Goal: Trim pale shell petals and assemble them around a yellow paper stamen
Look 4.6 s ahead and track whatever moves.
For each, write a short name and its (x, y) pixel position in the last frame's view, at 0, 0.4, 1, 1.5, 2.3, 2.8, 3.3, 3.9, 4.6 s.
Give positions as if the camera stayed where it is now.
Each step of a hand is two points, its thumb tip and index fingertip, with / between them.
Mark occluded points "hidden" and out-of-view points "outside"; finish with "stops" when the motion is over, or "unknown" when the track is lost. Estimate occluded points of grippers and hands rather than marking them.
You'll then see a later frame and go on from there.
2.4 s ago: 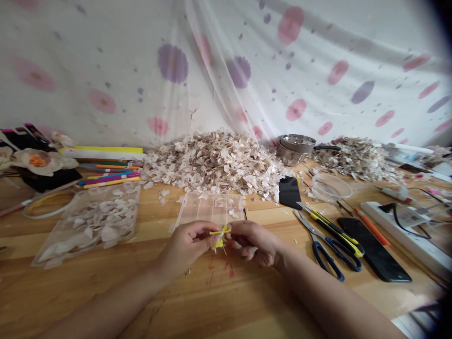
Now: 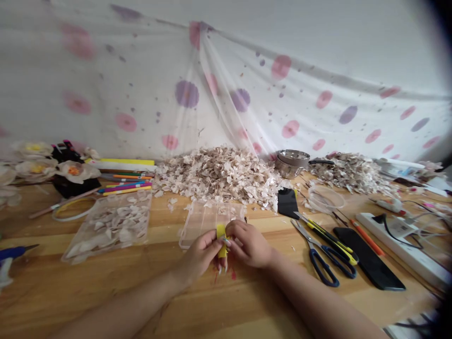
left hand: (228, 238)/(226, 247) (223, 237)/(223, 244) (222, 234)/(223, 241) (224, 234)/(223, 242) (221, 238)/(220, 247) (218, 237)/(222, 244) (219, 233)/(220, 233) (223, 238)/(221, 232) (217, 238)/(215, 218)
right hand: (227, 241)/(227, 242) (226, 240)/(226, 243) (224, 241)/(224, 239) (224, 241)/(226, 239) (226, 236)/(230, 247) (230, 233)/(229, 239) (234, 237)/(224, 236) (231, 233)/(225, 233) (226, 229)/(230, 241)

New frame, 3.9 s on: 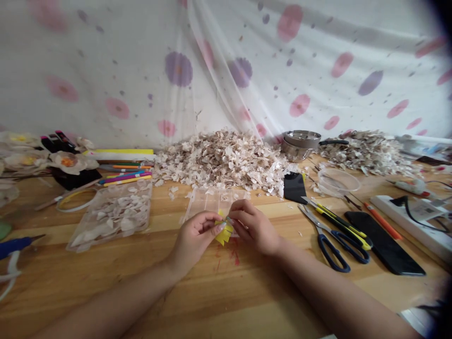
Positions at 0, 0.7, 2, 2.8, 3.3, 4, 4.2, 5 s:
yellow paper piece: (224, 234) (223, 220) (222, 217) (224, 222) (231, 232) (222, 226) (221, 233) (224, 230)
left hand: (224, 226)/(222, 220) (218, 225)/(215, 206) (223, 221)/(221, 215) (219, 221)/(220, 218) (213, 226)/(227, 225) (222, 216)/(213, 216) (227, 219)/(216, 212) (224, 227)/(220, 216)
right hand: (232, 221)/(226, 221) (227, 216)/(232, 229) (232, 220)/(228, 222) (229, 218)/(232, 225) (230, 218)/(233, 224) (235, 221)/(229, 222) (233, 226)/(226, 226) (230, 221)/(232, 228)

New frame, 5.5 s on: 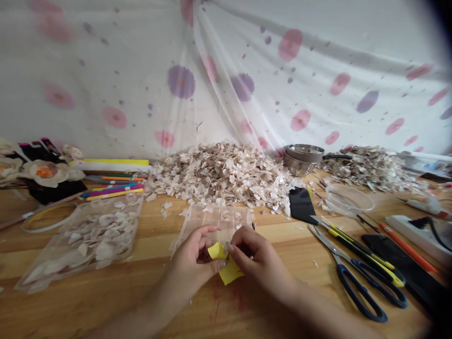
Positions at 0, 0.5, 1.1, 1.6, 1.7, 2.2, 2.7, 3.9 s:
yellow paper piece: (225, 263) (225, 263) (230, 265) (233, 265) (235, 262) (246, 304) (250, 323) (252, 324)
left hand: (225, 257)/(218, 230) (228, 261)/(222, 238) (227, 256)/(225, 252) (228, 256)/(227, 252) (228, 254)/(227, 251) (240, 283)/(241, 277) (244, 302)/(247, 295) (248, 299)/(249, 299)
right hand: (230, 248)/(234, 256) (228, 250)/(234, 260) (227, 244)/(232, 256) (230, 239)/(233, 248) (232, 238)/(231, 243) (244, 278)/(229, 273) (251, 301)/(236, 290) (247, 294)/(238, 289)

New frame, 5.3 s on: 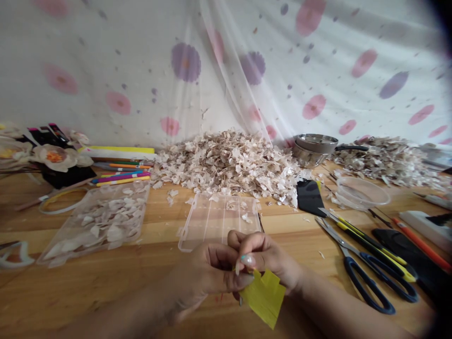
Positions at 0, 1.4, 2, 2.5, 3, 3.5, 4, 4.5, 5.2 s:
yellow paper piece: (263, 296) (249, 267) (250, 262) (249, 263) (251, 261) (249, 265) (247, 259) (239, 257) (222, 240)
left hand: (255, 278)/(255, 278) (244, 256)/(243, 256) (244, 256)/(245, 255) (244, 258)/(244, 250) (244, 258)/(244, 249) (245, 261)/(244, 249) (242, 256)/(243, 247) (231, 240)/(236, 246) (229, 232)/(228, 250)
right hand: (246, 263)/(241, 269) (236, 242)/(245, 250) (240, 233)/(235, 249) (239, 240)/(244, 247) (240, 240)/(238, 246) (239, 248)/(247, 248) (242, 237)/(234, 238) (245, 249)/(242, 245) (241, 245)/(237, 243)

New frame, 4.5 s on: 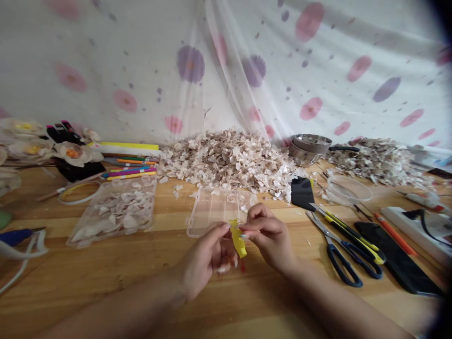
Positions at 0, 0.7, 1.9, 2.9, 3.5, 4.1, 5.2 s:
yellow paper piece: (238, 239) (225, 227) (230, 239) stops
left hand: (232, 227)/(236, 232) (230, 220)/(229, 235) (234, 232)/(228, 247) (234, 233)/(230, 247) (232, 231)/(230, 242) (231, 231)/(233, 247) (232, 232)/(229, 246)
right hand: (243, 233)/(241, 229) (240, 231)/(237, 230) (236, 233)/(240, 246) (237, 227)/(243, 242) (235, 233)/(236, 237) (240, 232)/(232, 229) (239, 224)/(239, 238)

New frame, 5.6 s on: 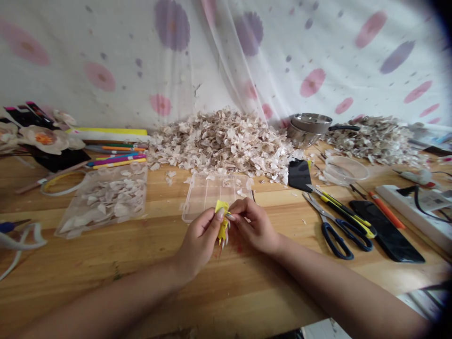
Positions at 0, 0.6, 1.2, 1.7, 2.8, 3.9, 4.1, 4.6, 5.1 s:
right hand: (232, 215)/(234, 220) (232, 211)/(230, 220) (233, 211)/(233, 219) (231, 212)/(232, 216) (231, 205)/(233, 215) (226, 214)/(231, 218) (226, 216)/(231, 218) (227, 206)/(229, 225) (225, 207)/(228, 225)

